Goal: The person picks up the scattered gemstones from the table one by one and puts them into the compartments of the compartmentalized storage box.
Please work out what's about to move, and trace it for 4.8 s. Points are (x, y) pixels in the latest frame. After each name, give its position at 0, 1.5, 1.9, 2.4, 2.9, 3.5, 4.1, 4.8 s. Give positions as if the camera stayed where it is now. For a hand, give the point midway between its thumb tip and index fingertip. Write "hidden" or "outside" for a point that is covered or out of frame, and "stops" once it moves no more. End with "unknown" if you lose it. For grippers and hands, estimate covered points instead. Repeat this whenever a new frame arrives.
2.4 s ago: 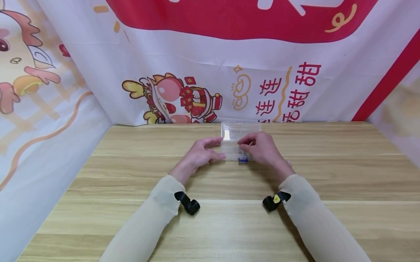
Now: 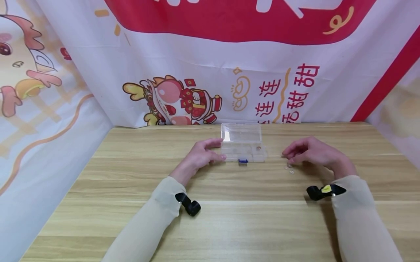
small clear gemstone: (288, 162) (287, 161) (286, 161) (285, 160) (276, 148) (266, 142) (259, 140) (248, 140)
right hand: (281, 157) (282, 160) (282, 161) (280, 159) (273, 149) (263, 141) (255, 140) (245, 140)

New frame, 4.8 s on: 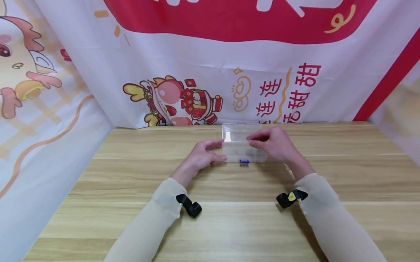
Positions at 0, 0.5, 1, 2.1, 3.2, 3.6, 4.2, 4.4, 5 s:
small clear gemstone: (249, 140) (243, 141) (238, 143) (229, 145) stops
right hand: (246, 141) (240, 141) (235, 144) (225, 144) stops

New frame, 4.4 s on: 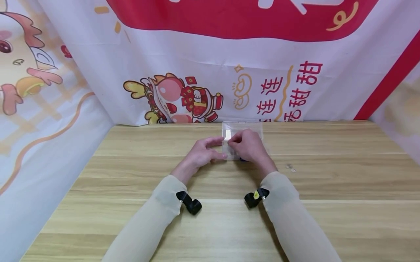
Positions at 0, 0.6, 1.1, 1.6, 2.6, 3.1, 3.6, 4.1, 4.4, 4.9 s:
small grayish gemstone: (289, 166) (289, 166) (289, 166) (289, 166) (289, 166) (289, 166) (289, 166) (288, 165) (289, 164) (286, 152)
right hand: (226, 144) (226, 143) (224, 143) (239, 145) (269, 153) (280, 159) (285, 162) (285, 164) (284, 163) (281, 152)

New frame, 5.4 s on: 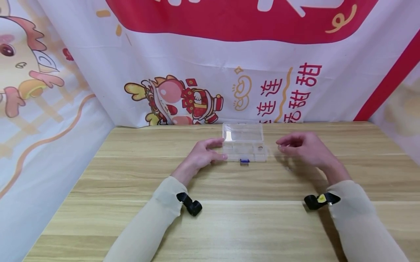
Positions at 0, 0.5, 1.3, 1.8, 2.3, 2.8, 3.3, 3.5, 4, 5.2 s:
small grayish gemstone: (278, 146) (271, 145) (264, 149) (262, 151) (262, 152) (261, 152) (261, 153) (261, 153) hidden hidden
right hand: (275, 145) (268, 146) (262, 151) (260, 152) (259, 153) (259, 153) (259, 153) (259, 153) (265, 153) (279, 169)

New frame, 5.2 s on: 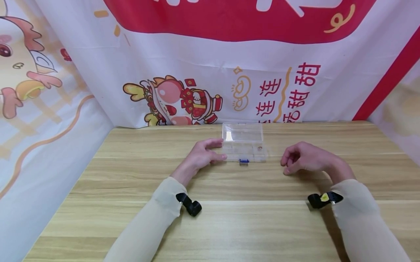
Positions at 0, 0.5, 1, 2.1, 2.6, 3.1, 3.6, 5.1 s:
tiny translucent gemstone: (283, 169) (282, 168) (279, 162) (271, 152) (267, 150) (264, 150) (259, 152) (250, 151)
right hand: (278, 168) (278, 168) (275, 161) (268, 151) (265, 151) (261, 150) (257, 153) (248, 151)

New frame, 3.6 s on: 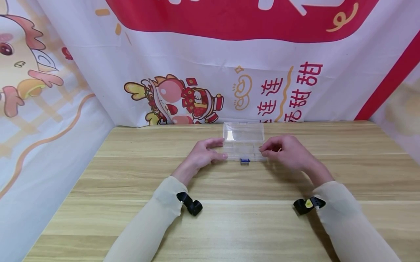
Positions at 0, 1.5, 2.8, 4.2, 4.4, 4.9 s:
tiny translucent gemstone: (261, 151) (251, 150) (248, 154) hidden hidden hidden
right hand: (258, 153) (249, 150) (245, 154) (276, 160) (280, 163) (289, 168)

